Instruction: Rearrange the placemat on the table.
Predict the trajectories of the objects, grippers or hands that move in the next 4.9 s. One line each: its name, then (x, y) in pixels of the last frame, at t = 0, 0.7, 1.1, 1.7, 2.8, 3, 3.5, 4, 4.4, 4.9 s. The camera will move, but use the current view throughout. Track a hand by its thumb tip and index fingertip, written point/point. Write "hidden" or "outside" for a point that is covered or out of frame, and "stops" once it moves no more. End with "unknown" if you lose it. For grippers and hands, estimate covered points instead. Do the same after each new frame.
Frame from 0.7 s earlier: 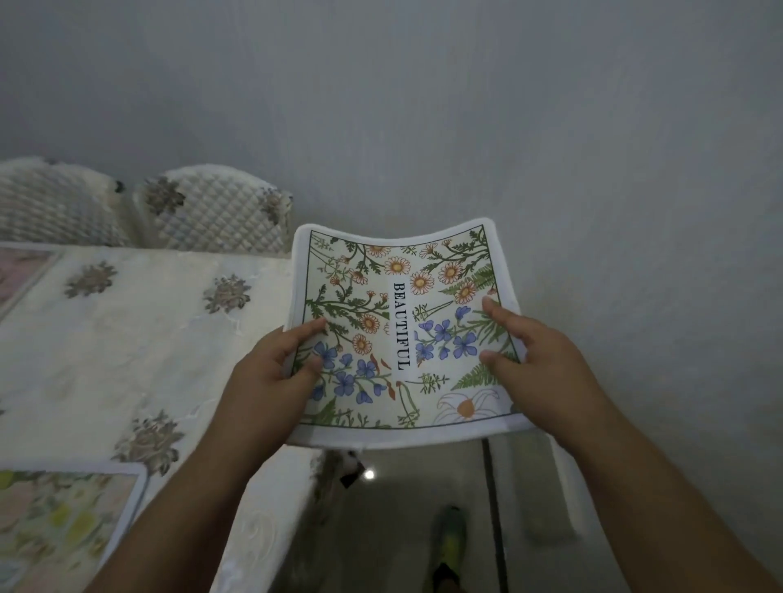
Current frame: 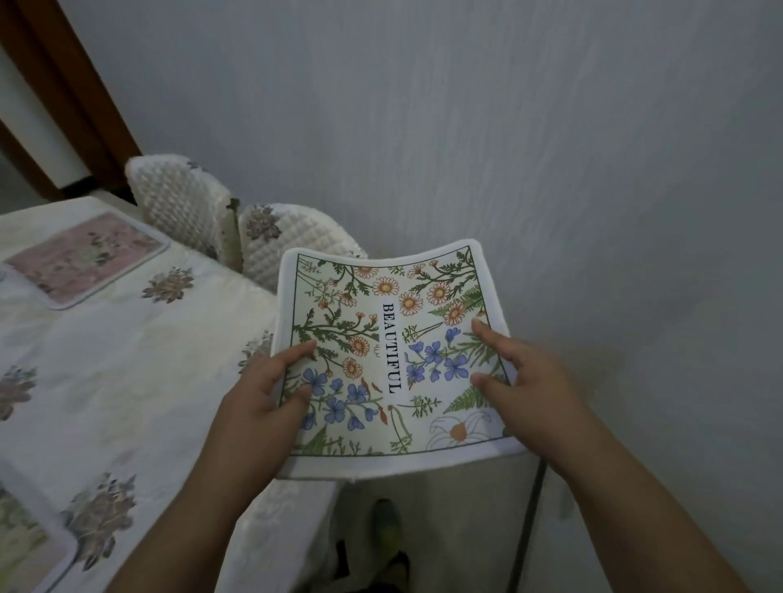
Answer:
white floral placemat printed BEAUTIFUL: (391, 352) (354, 184) (303, 167) (214, 255) (230, 347) stops
left hand: (308, 381)/(318, 346) (308, 212)/(305, 187) (285, 203)/(272, 176) (245, 296)/(210, 282) (304, 346)/(278, 358) (297, 342)/(273, 358) (288, 318)/(271, 340) (213, 360)/(191, 397) (223, 361)/(209, 425) (245, 288)/(226, 326)
right hand: (474, 375)/(472, 322) (407, 192)/(396, 162) (346, 151)/(323, 128) (238, 212)/(201, 203) (231, 291)/(219, 298) (234, 292)/(220, 300) (246, 293)/(216, 304) (199, 369)/(170, 389) (169, 355)/(135, 366) (224, 279)/(188, 301)

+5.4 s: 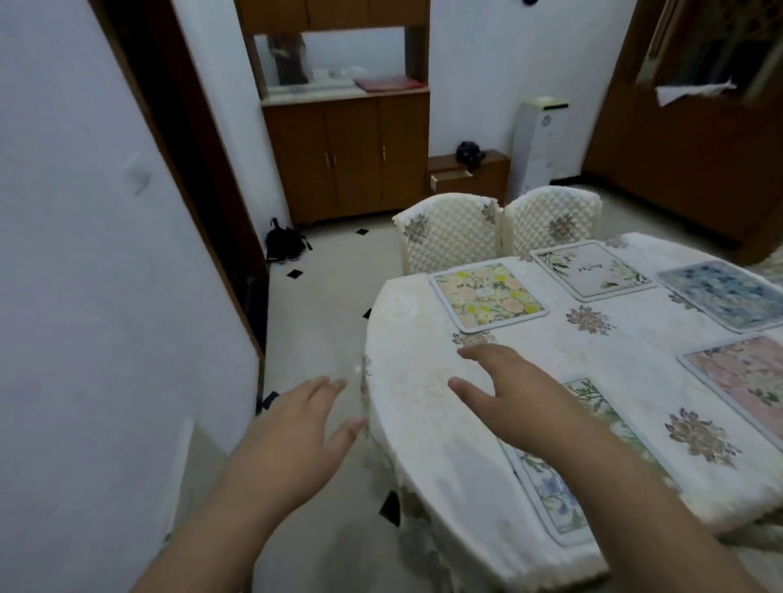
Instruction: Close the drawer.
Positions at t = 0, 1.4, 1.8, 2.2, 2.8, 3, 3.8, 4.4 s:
left hand: (362, 410)/(345, 368) (258, 177)/(259, 174) (291, 149)/(296, 147) (318, 133)/(321, 131) (361, 113)/(365, 112) (383, 104)/(387, 104) (435, 101)/(436, 101) (459, 102)/(459, 103)
right hand: (452, 377)/(458, 345) (295, 181)/(308, 178) (322, 157)/(337, 156) (352, 138)/(363, 138) (388, 116)/(399, 113) (407, 111)/(418, 108) (457, 99)/(465, 98) (475, 100)/(480, 100)

